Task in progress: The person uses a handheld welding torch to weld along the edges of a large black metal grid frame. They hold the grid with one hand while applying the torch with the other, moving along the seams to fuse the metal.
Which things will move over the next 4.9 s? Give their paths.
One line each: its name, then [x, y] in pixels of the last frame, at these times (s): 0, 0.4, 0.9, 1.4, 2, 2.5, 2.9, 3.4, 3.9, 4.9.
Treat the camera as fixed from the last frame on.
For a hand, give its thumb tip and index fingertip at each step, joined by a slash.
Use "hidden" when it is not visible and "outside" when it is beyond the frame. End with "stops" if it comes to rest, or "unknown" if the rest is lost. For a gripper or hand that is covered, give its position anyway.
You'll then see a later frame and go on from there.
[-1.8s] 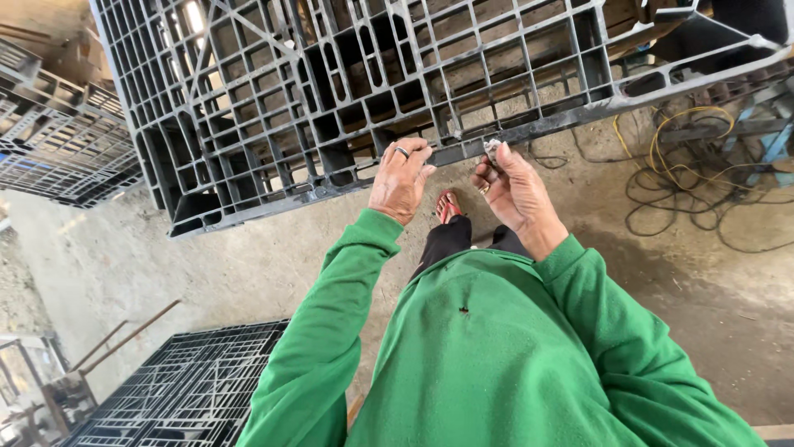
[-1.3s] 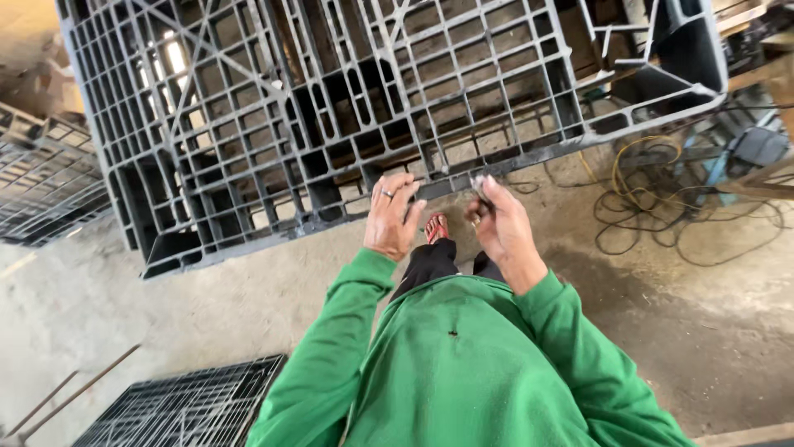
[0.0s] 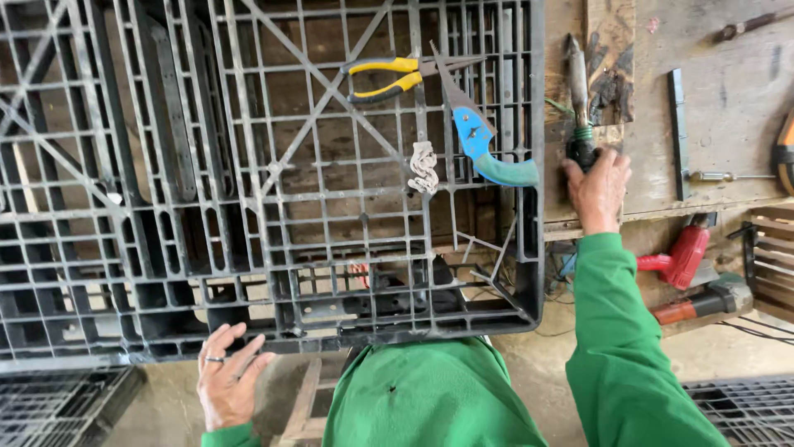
soldering iron with green and black handle: [579, 106] [540, 214] [493, 347] [608, 367] outside [480, 337] [433, 299] [422, 288] [396, 293] [394, 290]
left hand: [270, 360]/[259, 341] [282, 360]/[277, 342] [265, 362]/[244, 359] [294, 363]/[304, 367] [301, 369]/[317, 372] [304, 341]/[320, 347] [300, 325]/[313, 333] [297, 322]/[311, 336] [301, 329]/[316, 336] [312, 329]/[319, 330]
right hand: [567, 164]/[603, 150] [553, 243]/[570, 232] [528, 389]/[534, 342] [604, 424]/[623, 390] outside [521, 372]/[506, 322] [456, 305]/[449, 281] [444, 291]/[436, 270] [429, 295]/[425, 270] [427, 290]/[421, 266]

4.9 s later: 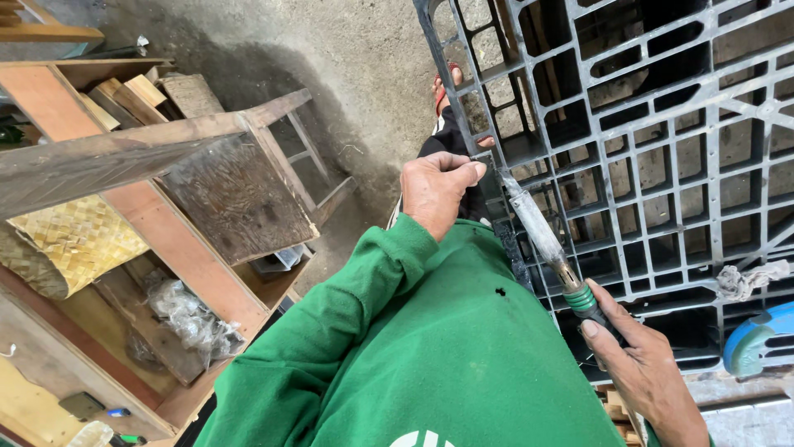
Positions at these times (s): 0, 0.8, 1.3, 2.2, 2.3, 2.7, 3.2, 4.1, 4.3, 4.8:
soldering iron with green and black handle: [562, 267] [564, 270] [563, 270] [566, 265] [564, 264] [565, 262] [585, 264] [568, 262] stops
right hand: [587, 326]/[593, 286] [586, 331]/[591, 290] [590, 327]/[592, 283] [589, 326]/[594, 277] [589, 326]/[594, 277] [590, 322]/[597, 276] [613, 327]/[612, 281] [596, 316]/[596, 275] stops

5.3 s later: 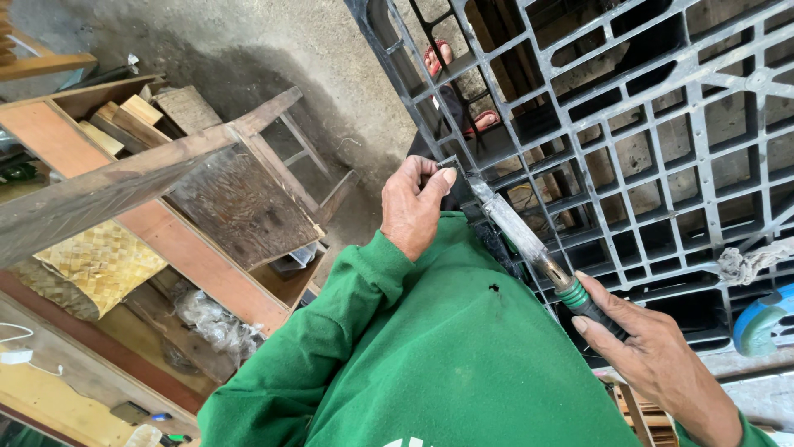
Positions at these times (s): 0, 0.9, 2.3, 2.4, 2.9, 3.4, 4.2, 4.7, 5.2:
soldering iron with green and black handle: [550, 268] [558, 288] [543, 285] [544, 285] [548, 281] stops
right hand: [577, 325]/[580, 273] [571, 349]/[572, 309] [581, 332]/[563, 297] [583, 332]/[563, 296] [584, 324]/[560, 288] [577, 326]/[571, 292] [569, 326]/[571, 289] stops

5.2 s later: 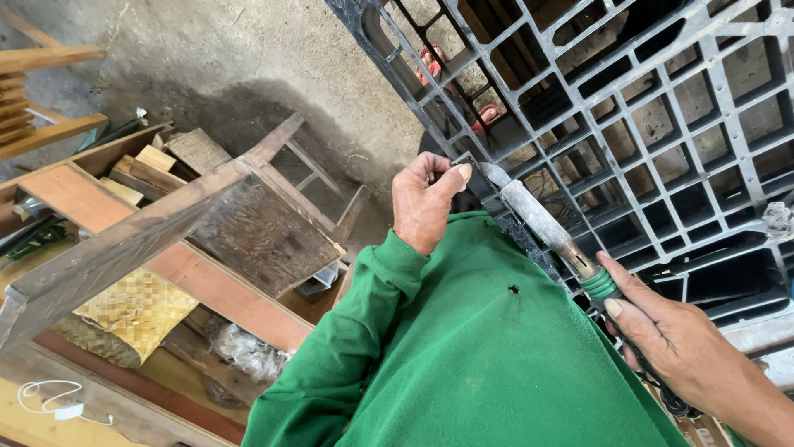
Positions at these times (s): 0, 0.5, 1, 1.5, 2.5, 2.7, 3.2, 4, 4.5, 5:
soldering iron with green and black handle: [578, 262] [577, 261] [580, 268] [564, 270] [446, 278] [446, 279] [455, 275] [443, 285] [447, 288] [449, 289]
left hand: [465, 168]/[457, 178] [465, 169]/[457, 178] [463, 170]/[447, 165] [466, 171]/[463, 153] [452, 188]/[454, 183] [453, 187]/[454, 184] [447, 182]/[446, 178] stops
right hand: [610, 309]/[610, 269] [606, 309]/[611, 266] [598, 321]/[605, 274] [586, 322]/[593, 271] [431, 323]/[457, 295] [429, 323]/[458, 293] [436, 318]/[470, 288] [428, 333]/[454, 302] [429, 330]/[460, 300] [434, 327]/[464, 297]

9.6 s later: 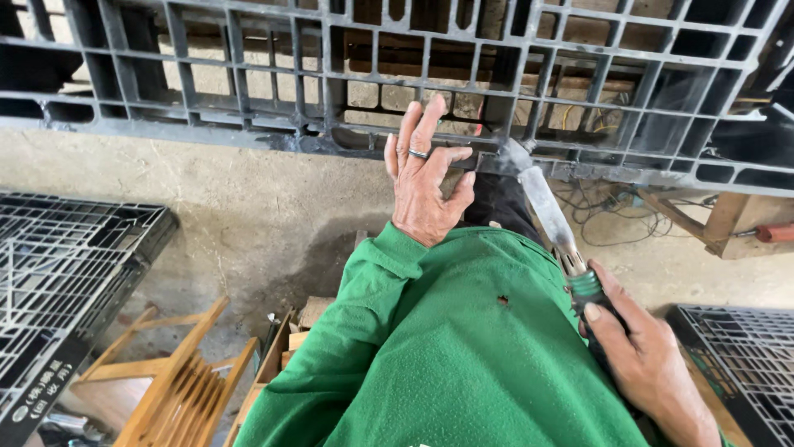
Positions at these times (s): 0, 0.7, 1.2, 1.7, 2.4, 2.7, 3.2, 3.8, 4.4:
soldering iron with green and black handle: [571, 261] [612, 293] [566, 275] [575, 262] [603, 258] [699, 233] [756, 224] [656, 212] [665, 199]
small crumpled grey rag: hidden hidden outside outside outside outside outside [512, 165] [476, 146]
left hand: [469, 180]/[466, 162] [502, 164]/[491, 161] [504, 161]/[499, 161] [507, 160]/[500, 160] [550, 147]/[540, 142] [778, 74]/outside [793, 26]/outside [511, 165]/[508, 151] [479, 105]/[476, 103]
right hand: [590, 309]/[595, 264] [603, 372]/[600, 316] [574, 327]/[597, 289] [586, 311]/[602, 274] [609, 303]/[618, 264] [651, 285]/[671, 248] [698, 281]/[728, 238] [627, 279]/[649, 219] [639, 265]/[657, 206]

